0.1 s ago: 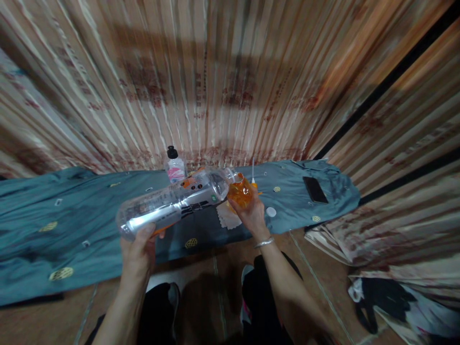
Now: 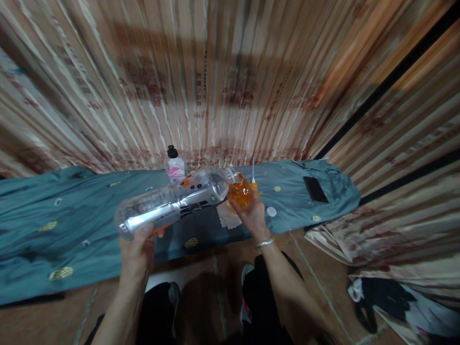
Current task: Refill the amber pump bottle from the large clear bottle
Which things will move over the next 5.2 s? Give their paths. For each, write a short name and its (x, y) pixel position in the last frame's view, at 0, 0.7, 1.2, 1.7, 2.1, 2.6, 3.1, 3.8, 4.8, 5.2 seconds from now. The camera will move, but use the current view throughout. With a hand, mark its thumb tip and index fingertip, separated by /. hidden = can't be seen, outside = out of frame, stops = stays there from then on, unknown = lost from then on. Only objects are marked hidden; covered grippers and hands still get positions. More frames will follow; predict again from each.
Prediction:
large clear bottle with silver and orange label: (174, 203) (169, 202) (165, 204) (162, 204) stops
left hand: (157, 220)/(148, 215) (150, 218)/(140, 216) (142, 219)/(132, 205) (140, 219)/(127, 208) (138, 221)/(125, 210) (139, 221)/(123, 204) (139, 221)/(117, 196) (141, 220)/(121, 198) (139, 221)/(119, 199) (140, 221)/(115, 197)

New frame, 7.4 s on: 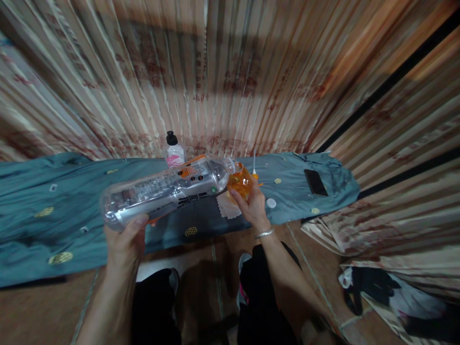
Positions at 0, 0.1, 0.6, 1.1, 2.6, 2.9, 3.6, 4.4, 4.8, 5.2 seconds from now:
left hand: (153, 211)/(131, 188) (154, 211)/(134, 188) (156, 212)/(135, 195) (155, 213)/(135, 199) (158, 214)/(130, 190) (159, 213)/(131, 185) (159, 213)/(131, 185) (160, 215)/(132, 190) (158, 215)/(132, 197) (160, 214)/(133, 197)

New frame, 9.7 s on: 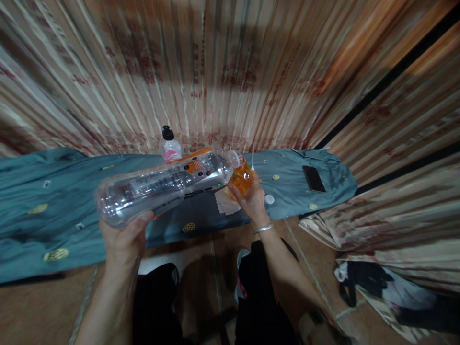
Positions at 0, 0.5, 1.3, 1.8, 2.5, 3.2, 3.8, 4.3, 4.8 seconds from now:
large clear bottle with silver and orange label: (167, 185) (167, 185) (167, 185) (167, 184) (172, 184) (180, 185) stops
left hand: (157, 212)/(125, 186) (158, 212)/(126, 185) (158, 213)/(126, 186) (159, 212)/(129, 187) (163, 211)/(128, 185) (167, 208)/(146, 188) (168, 205)/(156, 192) (164, 204)/(152, 190) (164, 204)/(152, 194)

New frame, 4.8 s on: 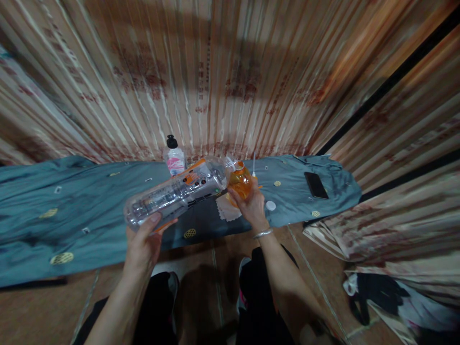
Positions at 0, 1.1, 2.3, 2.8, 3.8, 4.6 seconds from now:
large clear bottle with silver and orange label: (179, 193) (180, 192) (188, 196) (183, 195) (186, 191) (182, 188)
left hand: (165, 209)/(155, 199) (158, 207)/(152, 204) (170, 222)/(161, 202) (165, 214)/(155, 202) (169, 205)/(154, 185) (158, 199)/(151, 187)

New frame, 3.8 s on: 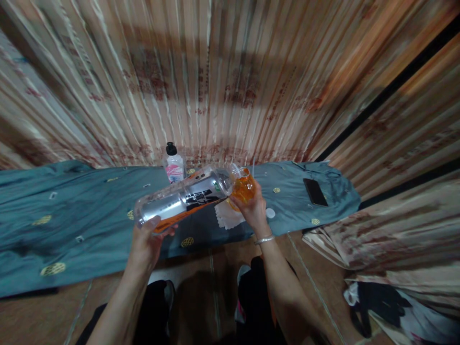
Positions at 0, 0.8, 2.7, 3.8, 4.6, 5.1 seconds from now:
large clear bottle with silver and orange label: (185, 199) (181, 196) (182, 189) (183, 195) (180, 196) (178, 197)
left hand: (167, 215)/(153, 193) (157, 209)/(150, 196) (155, 193)/(149, 183) (170, 215)/(161, 208) unknown

